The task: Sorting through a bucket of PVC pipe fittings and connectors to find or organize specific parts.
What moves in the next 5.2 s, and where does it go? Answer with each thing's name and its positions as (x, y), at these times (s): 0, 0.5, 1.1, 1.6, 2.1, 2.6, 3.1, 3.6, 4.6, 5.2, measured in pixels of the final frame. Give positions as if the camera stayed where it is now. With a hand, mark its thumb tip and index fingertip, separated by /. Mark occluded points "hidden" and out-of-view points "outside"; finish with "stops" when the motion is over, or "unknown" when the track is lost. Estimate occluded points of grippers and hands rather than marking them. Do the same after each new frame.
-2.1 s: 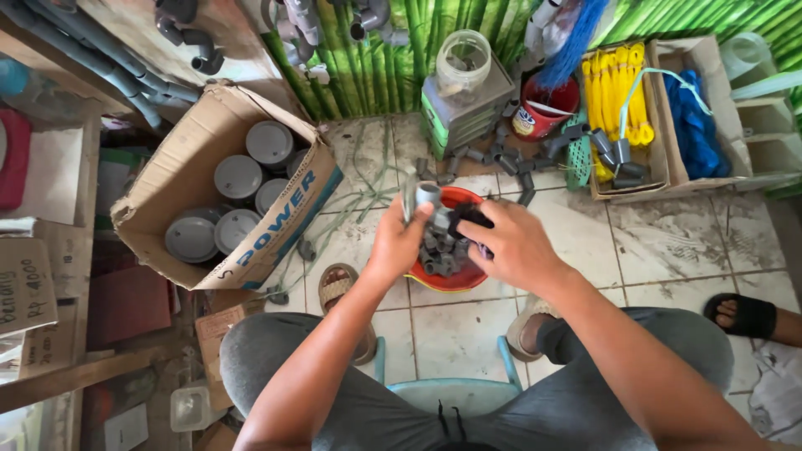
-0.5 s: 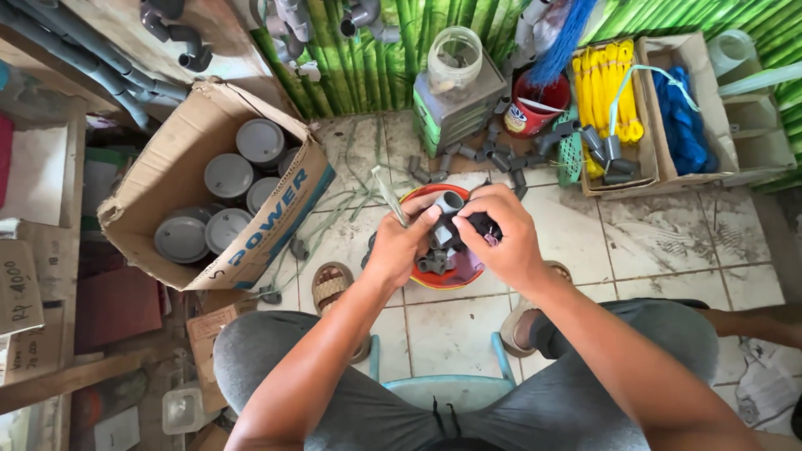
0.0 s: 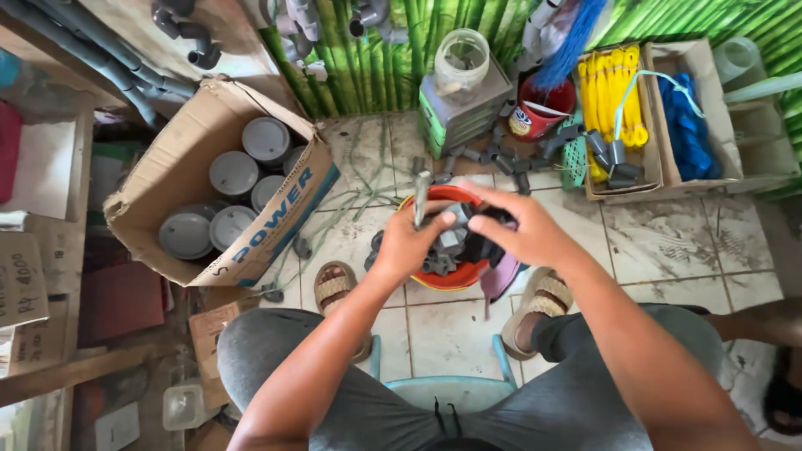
black, pink and teal rag bundle: (493, 251) (510, 224) (500, 231) (499, 237) (504, 239) (500, 239) (520, 233) (495, 256) (470, 248) (468, 251)
pale green plastic string: (421, 198) (443, 177) (449, 190) (442, 209) (450, 206) (441, 215) (454, 218) (468, 220) (441, 225) (447, 227)
grey PVC elbow fitting: (455, 219) (509, 166) (493, 169) (484, 189) (490, 189) (476, 201) (468, 217) (435, 214) (410, 222) (370, 237)
left hand: (454, 215)/(452, 198) (415, 200)/(424, 197) (431, 205)/(435, 200) (443, 214)/(446, 190) (445, 221)/(439, 210) (448, 215)/(448, 195) (467, 230)/(464, 216) (439, 233)/(428, 211) (409, 233)/(408, 211) (443, 244)/(450, 213)
right hand: (468, 221)/(460, 187) (534, 170)/(524, 152) (512, 184)/(516, 160) (502, 193)/(504, 168) (509, 190)/(511, 177) (491, 205)/(501, 185) (491, 206)/(487, 201) (510, 203)/(498, 221) (459, 228)/(456, 234) (455, 227)/(453, 225)

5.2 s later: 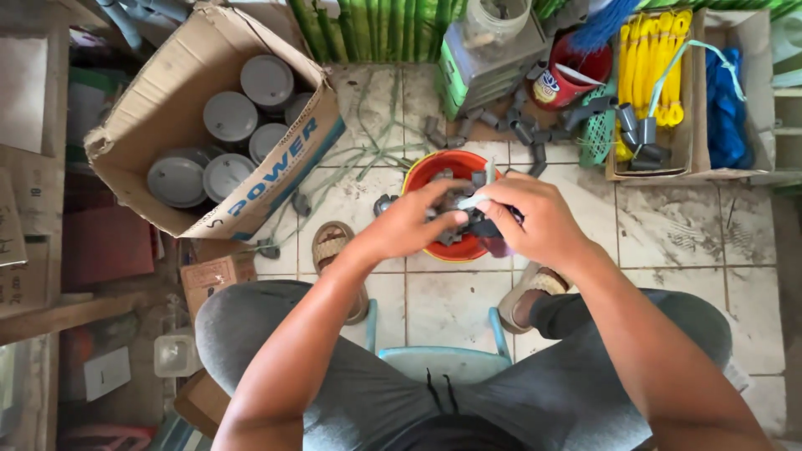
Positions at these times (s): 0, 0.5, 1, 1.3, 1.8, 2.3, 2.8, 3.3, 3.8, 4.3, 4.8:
black, pink and teal rag bundle: (494, 229) (524, 220) (504, 220) (499, 216) (503, 212) (486, 190) (518, 191) (504, 156) (507, 197) (480, 220) (470, 251)
pale green plastic string: (471, 200) (451, 190) (468, 184) (460, 127) (444, 119) (390, 169) (420, 163) (425, 149) (479, 203) (400, 160) (430, 184)
grey PVC elbow fitting: hidden hidden hidden hidden (475, 183) (475, 151) (470, 153) (470, 163) (453, 183) (439, 201) (444, 218)
left hand: (465, 219)/(474, 184) (429, 215)/(425, 206) (458, 191)/(461, 195) (433, 160)/(440, 163) (419, 150)/(430, 152) (410, 152)/(427, 144) (463, 175)/(461, 165) (460, 168)/(475, 179) (481, 216)/(466, 208) (424, 161)/(426, 185) (441, 177)/(438, 188)
right hand: (482, 202)/(480, 199) (556, 149)/(538, 148) (500, 164)/(489, 159) (483, 192)/(475, 179) (460, 197)/(459, 191) (479, 153)/(490, 140) (541, 138)/(527, 140) (509, 186)/(528, 130) (483, 163)/(496, 162) (467, 246)/(464, 219) (473, 240)/(474, 225)

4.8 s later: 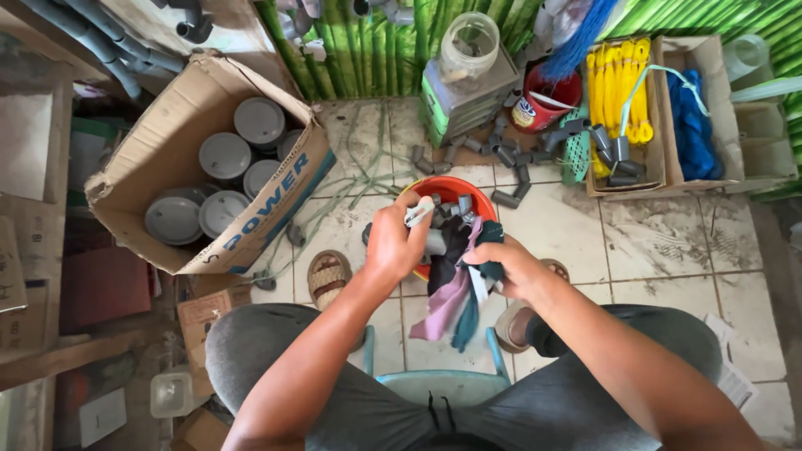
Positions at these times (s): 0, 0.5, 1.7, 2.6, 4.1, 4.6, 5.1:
black, pink and teal rag bundle: (461, 273) (466, 208) (472, 215) (491, 218) (469, 223) (476, 184) (456, 181)
pale green plastic string: (419, 210) (430, 202) (391, 196) (441, 210) (432, 195) (396, 189) (390, 190)
grey PVC elbow fitting: (434, 242) hidden (448, 214) (464, 217) hidden (434, 199) (438, 200)
left hand: (428, 204)/(427, 214) (434, 205)/(425, 186) (434, 203)/(433, 198) (483, 231)/(464, 214) (443, 222)/(432, 217) (437, 198)/(442, 205) (425, 198)/(430, 216)
right hand: (463, 262)/(464, 248) (457, 243)/(463, 199) (470, 210)/(478, 195) (484, 186)/(489, 186) (459, 236)/(455, 216) (465, 200)/(475, 174) (440, 225)/(430, 202)

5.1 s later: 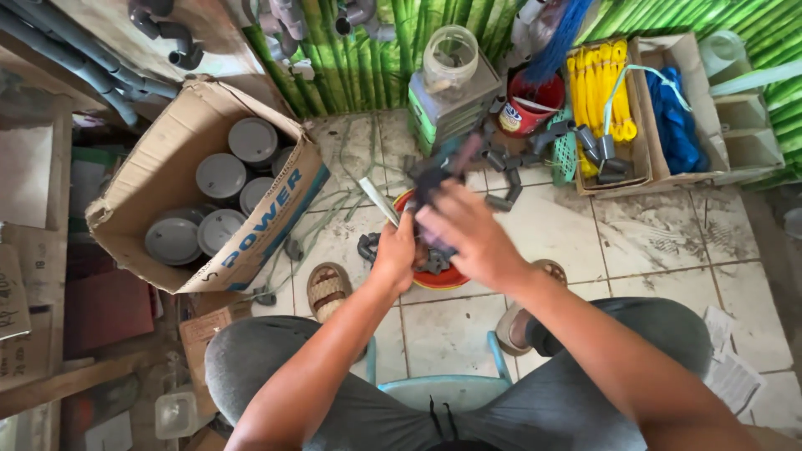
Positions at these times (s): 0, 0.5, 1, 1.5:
black, pink and teal rag bundle: (439, 188) (458, 215) (480, 199) (461, 197)
pale green plastic string: (378, 200) (396, 204) (409, 208) (417, 219)
grey PVC elbow fitting: (426, 208) (430, 209) (431, 204) (443, 214)
left hand: (412, 206)/(419, 224) (434, 213)/(430, 207) (430, 216)/(422, 206) (429, 225)/(421, 200)
right hand: (427, 232)/(414, 210) (465, 195)/(455, 201) (494, 186)/(491, 187) (485, 212)/(475, 200)

